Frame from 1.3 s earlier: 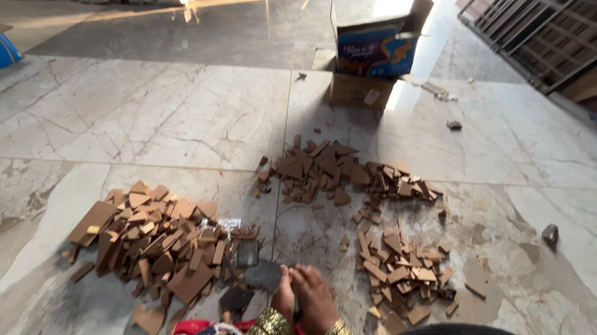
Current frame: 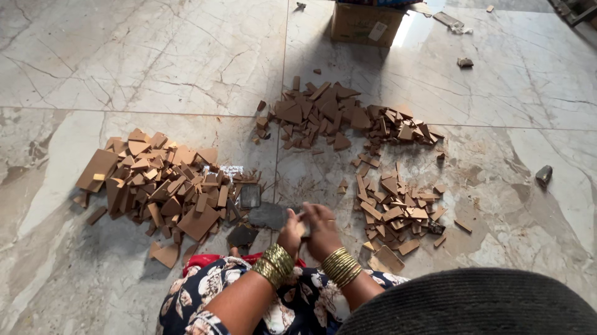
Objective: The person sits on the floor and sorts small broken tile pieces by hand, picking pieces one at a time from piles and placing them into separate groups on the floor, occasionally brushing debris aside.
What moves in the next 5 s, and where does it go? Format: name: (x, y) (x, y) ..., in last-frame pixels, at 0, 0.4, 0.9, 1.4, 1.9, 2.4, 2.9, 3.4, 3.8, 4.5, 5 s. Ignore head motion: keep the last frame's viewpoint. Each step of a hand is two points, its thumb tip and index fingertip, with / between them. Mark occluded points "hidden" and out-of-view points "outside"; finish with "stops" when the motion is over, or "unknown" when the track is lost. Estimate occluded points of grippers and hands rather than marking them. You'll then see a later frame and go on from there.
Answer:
small tan tile piece: (304, 230) (305, 226) (300, 227) (303, 227) (307, 226) (310, 226) (313, 222) hidden hidden (305, 228) (308, 228)
dark grey sanding pad: hidden (314, 223) (306, 233) (301, 237) (303, 239) (317, 228) (319, 227) (309, 235) (301, 241) (315, 226) (317, 225)
left hand: (287, 210)/(312, 215) (290, 210)/(314, 212) (290, 209)/(314, 212) (288, 213)/(316, 219) (287, 211)/(311, 212) (294, 209)/(319, 210) (297, 207)/(322, 209) (289, 211)/(314, 215) (285, 210)/(312, 208) stops
right hand: (301, 239)/(304, 204) (307, 233)/(310, 201) (302, 242)/(303, 210) (302, 244)/(298, 214) (300, 240)/(300, 209) (312, 236)/(311, 204) (316, 230)/(312, 205) (305, 237)/(303, 212) (303, 237)/(301, 212) (311, 236)/(309, 204) (315, 236)/(310, 203)

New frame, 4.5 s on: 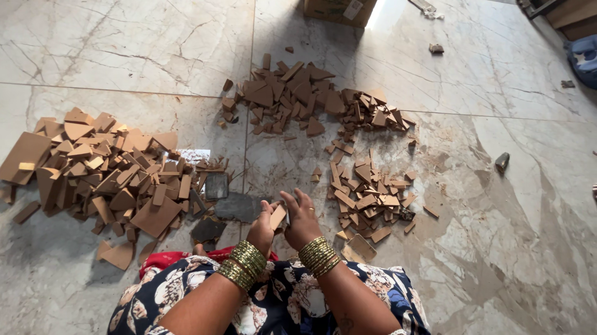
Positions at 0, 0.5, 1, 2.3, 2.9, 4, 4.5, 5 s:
dark grey sanding pad: (287, 215) (289, 214) (289, 214) (300, 209) (287, 211) (277, 230) (281, 225) (290, 214)
right hand: (283, 225)/(281, 193) (287, 224)/(282, 191) (283, 225)/(283, 191) (297, 220)/(295, 190) (285, 221)/(280, 193) (277, 225)/(274, 200) (277, 224)/(275, 197) (287, 222)/(283, 193)

